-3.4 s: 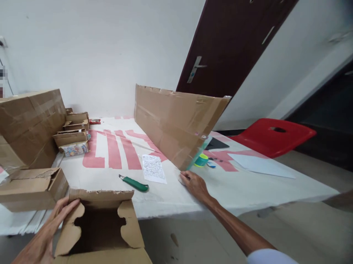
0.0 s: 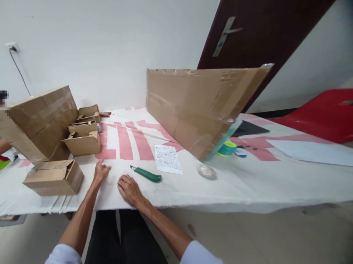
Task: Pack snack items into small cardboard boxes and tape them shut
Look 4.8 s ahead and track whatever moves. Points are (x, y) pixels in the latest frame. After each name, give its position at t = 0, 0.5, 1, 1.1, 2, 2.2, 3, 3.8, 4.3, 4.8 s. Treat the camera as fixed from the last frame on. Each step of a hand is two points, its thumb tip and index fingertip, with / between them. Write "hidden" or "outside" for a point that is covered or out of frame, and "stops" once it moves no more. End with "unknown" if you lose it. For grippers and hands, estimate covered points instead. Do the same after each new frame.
small cardboard box with taped flaps: (54, 178) (54, 178) (54, 178) (54, 178) (89, 177) (96, 181) hidden hidden (94, 198) (93, 200)
left hand: (111, 170)/(107, 162) (100, 215)/(101, 205) (58, 216)/(51, 206) (43, 207)/(30, 199) (75, 202)/(69, 176) (83, 208)/(72, 181) unknown
right hand: (119, 186)/(118, 188) (120, 188)/(118, 191) (119, 188)/(118, 190) (119, 188)/(118, 190) (120, 187)/(118, 189) (120, 187)/(119, 190) (122, 188)/(123, 193) (120, 186)/(120, 190) (118, 193)/(115, 191) (100, 230)/(97, 231)

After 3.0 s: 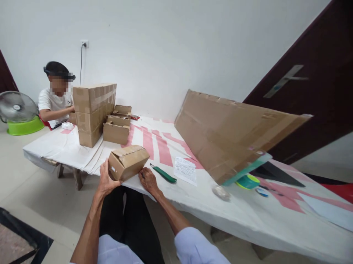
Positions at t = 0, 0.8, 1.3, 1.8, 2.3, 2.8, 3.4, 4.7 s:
small cardboard box with taped flaps: hidden hidden (121, 167) (125, 165) stops
right hand: (141, 173)/(140, 176) (140, 169)/(139, 172) (144, 169)/(138, 170) (136, 178)/(132, 178) (121, 165)/(122, 167) (122, 164)/(123, 167) (126, 162)/(123, 164) (125, 162)/(124, 164)

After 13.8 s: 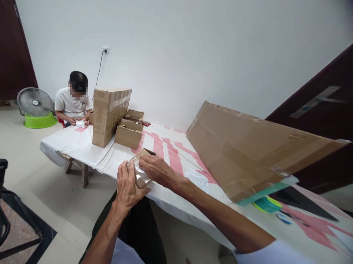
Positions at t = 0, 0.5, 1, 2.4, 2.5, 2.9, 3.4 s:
strip of clear tape: (141, 174) (141, 174) (141, 173) (140, 172) (142, 173) (164, 167) (200, 185)
left hand: (146, 187)/(133, 161) (145, 187)/(133, 161) (142, 185)/(134, 160) (139, 184)/(131, 159) (139, 184)/(130, 159) (133, 185)/(125, 158) (130, 184)/(123, 157)
right hand: (142, 165)/(141, 169) (144, 165)/(142, 170) (144, 165)/(142, 169) (142, 168)/(143, 175) (143, 168)/(144, 174) (163, 164)/(163, 168) (196, 181)/(198, 185)

